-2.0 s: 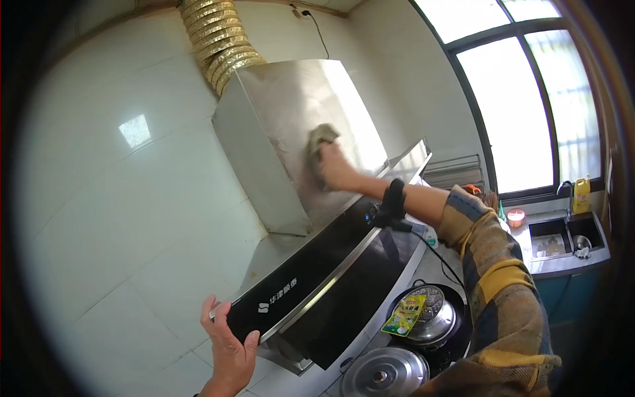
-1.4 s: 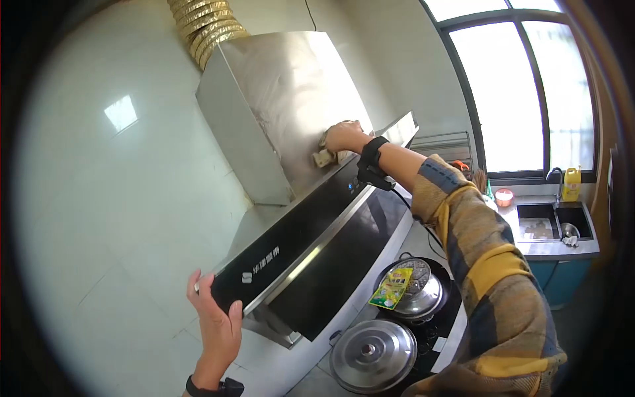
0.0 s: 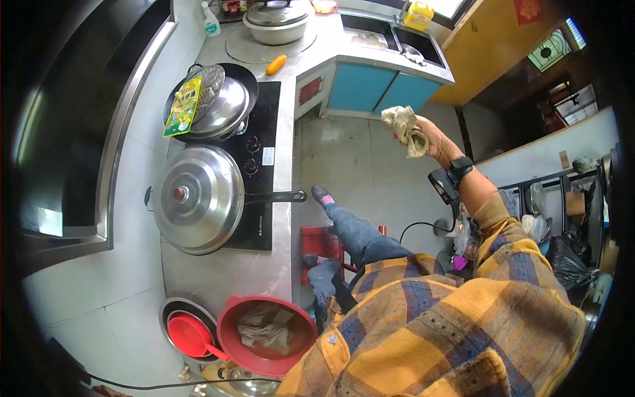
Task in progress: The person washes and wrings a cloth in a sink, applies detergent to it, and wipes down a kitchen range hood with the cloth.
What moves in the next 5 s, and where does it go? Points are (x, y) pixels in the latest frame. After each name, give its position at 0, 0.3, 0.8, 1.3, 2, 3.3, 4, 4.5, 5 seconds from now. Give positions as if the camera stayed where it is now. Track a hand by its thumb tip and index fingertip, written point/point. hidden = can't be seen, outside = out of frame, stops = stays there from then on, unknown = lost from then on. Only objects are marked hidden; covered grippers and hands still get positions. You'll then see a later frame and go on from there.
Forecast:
beige cleaning cloth: (406, 129) (374, 143) (344, 156) (366, 103) (319, 46) (327, 54) (331, 100) (338, 91) (383, 126)
red chair: (327, 246) (327, 246) (327, 246) (327, 246) (327, 246) (327, 246) (337, 253) (338, 219) (342, 172)

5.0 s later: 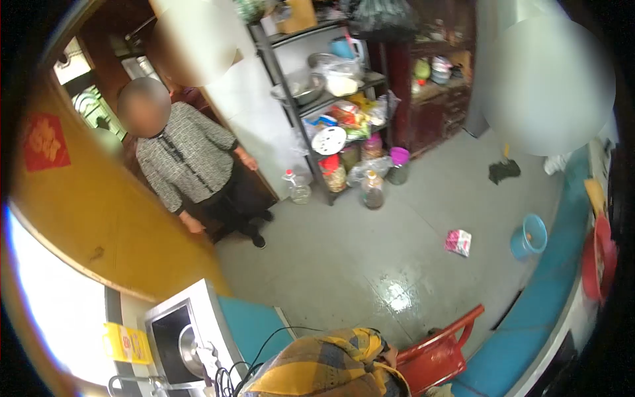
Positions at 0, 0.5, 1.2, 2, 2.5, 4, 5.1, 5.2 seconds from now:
beige cleaning cloth: (440, 391) outside outside outside hidden hidden hidden hidden
red chair: (435, 355) (421, 365) (360, 395) outside outside hidden hidden hidden
left hand: (399, 364)/(397, 363) (397, 372)/(401, 360) (349, 373)/(355, 364) (376, 361)/(390, 344) (357, 372)/(366, 354) unknown
right hand: (439, 350)/(431, 342) (415, 359)/(408, 349) outside outside unknown

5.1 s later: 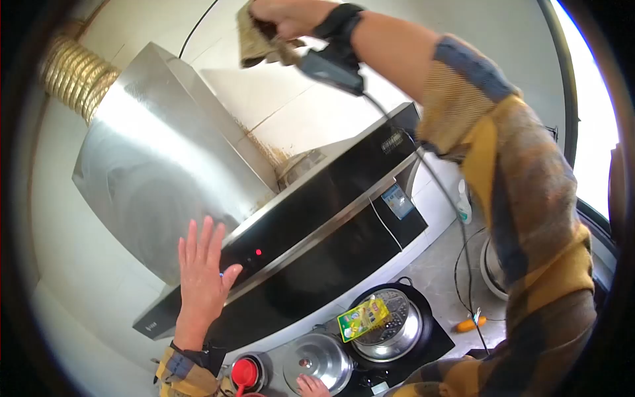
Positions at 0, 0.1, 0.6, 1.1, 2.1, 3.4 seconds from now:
beige cleaning cloth: (260, 40) (230, 44) (194, 86) (253, 148) (290, 173) (311, 178)
right hand: (257, 26)/(253, 24) (222, 31)/(222, 37) (292, 319)/(282, 308) (278, 276)/(262, 255) (271, 277)/(268, 266) (292, 170)/(290, 167)

